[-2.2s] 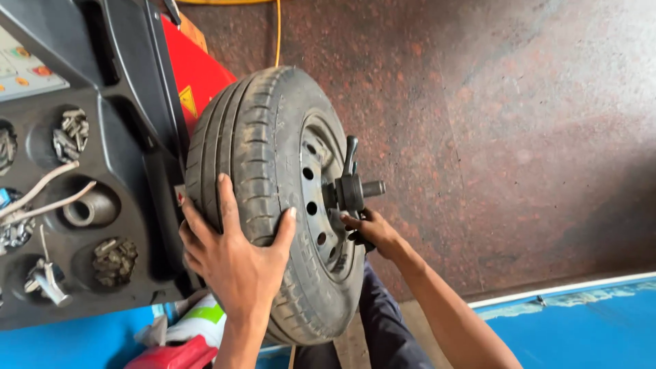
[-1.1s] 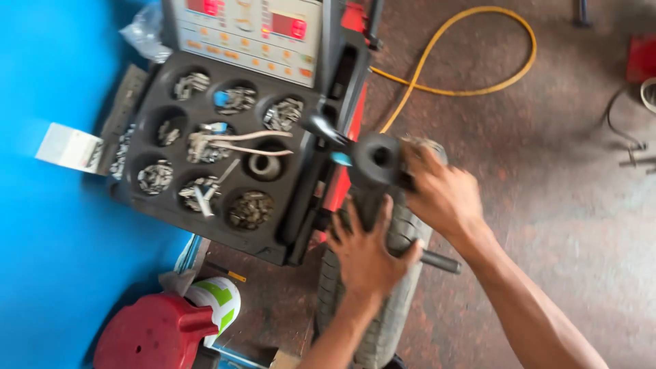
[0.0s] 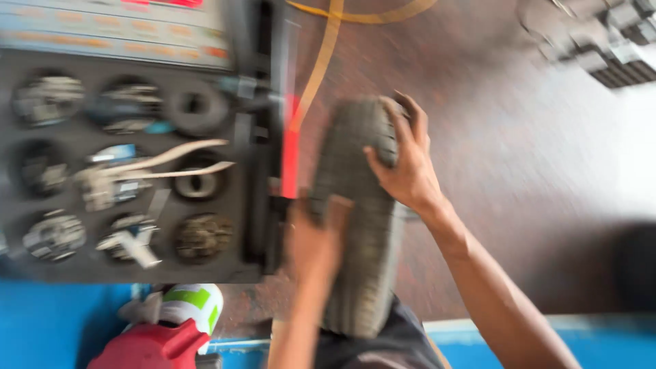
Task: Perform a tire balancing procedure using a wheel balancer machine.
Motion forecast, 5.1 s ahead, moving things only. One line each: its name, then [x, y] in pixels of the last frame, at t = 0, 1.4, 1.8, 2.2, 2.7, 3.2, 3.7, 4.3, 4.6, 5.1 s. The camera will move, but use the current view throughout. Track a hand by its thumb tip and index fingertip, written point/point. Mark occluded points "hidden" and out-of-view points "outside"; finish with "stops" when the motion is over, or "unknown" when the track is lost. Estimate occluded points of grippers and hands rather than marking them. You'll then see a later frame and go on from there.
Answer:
car wheel with worn tire: [357, 215] [357, 233] [358, 224] [351, 230] [363, 232] [432, 250] [490, 274] [480, 266] [482, 260] [487, 259]
metal centering cone: hidden [242, 243] [172, 253] [193, 255] [193, 255] hidden hidden hidden hidden hidden
left hand: [346, 201]/[310, 191] [303, 219]/[312, 211] [296, 208]/[319, 221] [314, 225]/[327, 221] [348, 251]/[316, 211] [428, 267]/[399, 211] [495, 279]/[479, 246] [468, 268]/[464, 243] [471, 269]/[459, 241] [479, 269]/[463, 240]
right hand: [370, 150]/[385, 100] [247, 265]/[225, 217] [198, 274]/[172, 230] [378, 235]/[423, 196] [393, 237]/[396, 215] [462, 267]/[457, 243] [498, 302]/[489, 295] [487, 288]/[480, 292] [475, 285]/[471, 293] [484, 285]/[474, 293]

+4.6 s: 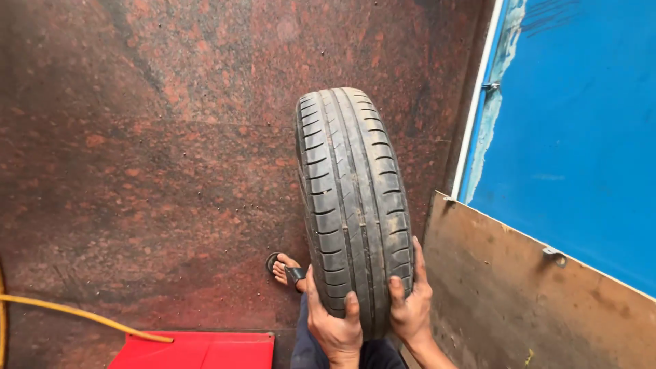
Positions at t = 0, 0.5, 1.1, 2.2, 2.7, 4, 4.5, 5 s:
car wheel with worn tire: [354, 210] [353, 194] [351, 171] outside outside outside outside outside
left hand: [356, 292]/[310, 271] [359, 278]/[309, 257] [339, 181]/[307, 175] [329, 59]/[281, 15] outside outside outside outside
right hand: [392, 277]/[416, 242] [395, 265]/[417, 229] [388, 167]/[409, 147] [365, 74]/[394, 8] outside outside outside outside

